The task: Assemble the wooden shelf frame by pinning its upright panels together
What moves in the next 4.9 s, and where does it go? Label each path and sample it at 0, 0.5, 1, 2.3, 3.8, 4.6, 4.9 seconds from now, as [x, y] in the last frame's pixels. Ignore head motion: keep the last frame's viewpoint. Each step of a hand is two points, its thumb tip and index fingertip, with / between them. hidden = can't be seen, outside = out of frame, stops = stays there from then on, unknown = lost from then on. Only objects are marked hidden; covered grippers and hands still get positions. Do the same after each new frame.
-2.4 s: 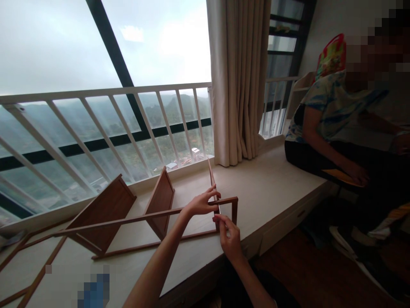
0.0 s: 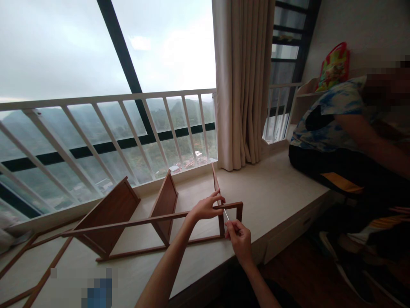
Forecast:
right hand: [229, 224]/[227, 229] [227, 227]/[226, 223] [227, 230]/[224, 220] [234, 226]/[234, 221] [230, 222]/[227, 224] [232, 223]/[228, 218] [229, 227]/[227, 217]

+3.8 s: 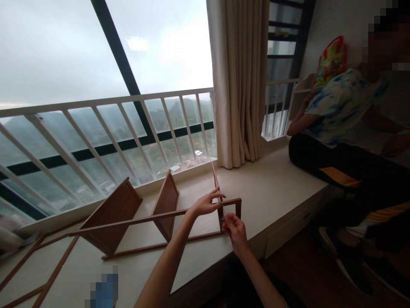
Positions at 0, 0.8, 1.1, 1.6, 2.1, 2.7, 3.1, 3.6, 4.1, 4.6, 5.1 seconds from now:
small metal screwdriver: [224, 216] [224, 217] [227, 218] [227, 220] [226, 218] [228, 216] [228, 214] [229, 204] stops
left hand: [220, 205]/[225, 199] [221, 209]/[225, 199] [220, 208]/[225, 199] [220, 209]/[224, 199] [221, 205]/[225, 195] [220, 205]/[224, 199] [220, 204]/[224, 199] [223, 198]/[225, 193] stops
right hand: [227, 217]/[225, 219] [230, 218]/[225, 213] [227, 221]/[225, 213] [227, 221]/[228, 220] [227, 220]/[227, 221] [228, 218]/[227, 213] [229, 217]/[226, 215] [232, 208]/[231, 205] [231, 207]/[229, 209] [232, 204]/[226, 211] [232, 206]/[227, 208]

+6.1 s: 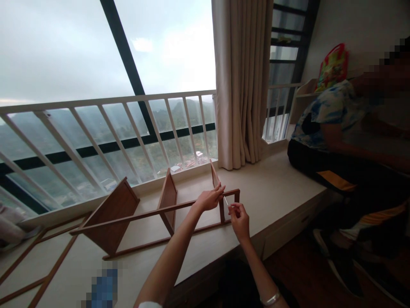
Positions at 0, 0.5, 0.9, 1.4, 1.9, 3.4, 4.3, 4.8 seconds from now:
right hand: [232, 209]/[232, 206] [231, 209]/[231, 208] [230, 208]/[229, 212] [230, 205]/[226, 205] [229, 208]/[230, 203] [233, 204]/[237, 199] [233, 205]/[233, 200] [231, 205]/[232, 210]

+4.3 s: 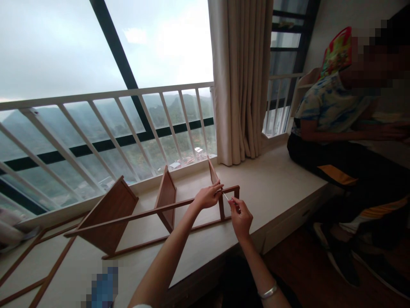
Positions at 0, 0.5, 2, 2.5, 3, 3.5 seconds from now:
right hand: [232, 204]/[232, 199] [230, 204]/[231, 209] [228, 201]/[218, 207] [231, 202]/[229, 199] [226, 208]/[223, 205] [229, 204]/[229, 204]

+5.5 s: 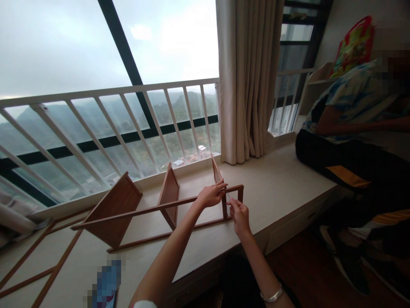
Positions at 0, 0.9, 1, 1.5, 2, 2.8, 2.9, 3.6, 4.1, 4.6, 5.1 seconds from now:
right hand: [234, 199]/[228, 203] [230, 205]/[226, 198] [229, 205]/[225, 198] [231, 205]/[231, 202] [236, 200]/[233, 202] [236, 205]/[236, 199] [236, 205]/[236, 199] [235, 205]/[235, 198] [232, 205]/[232, 207] [233, 200]/[226, 202] [230, 204]/[229, 204]

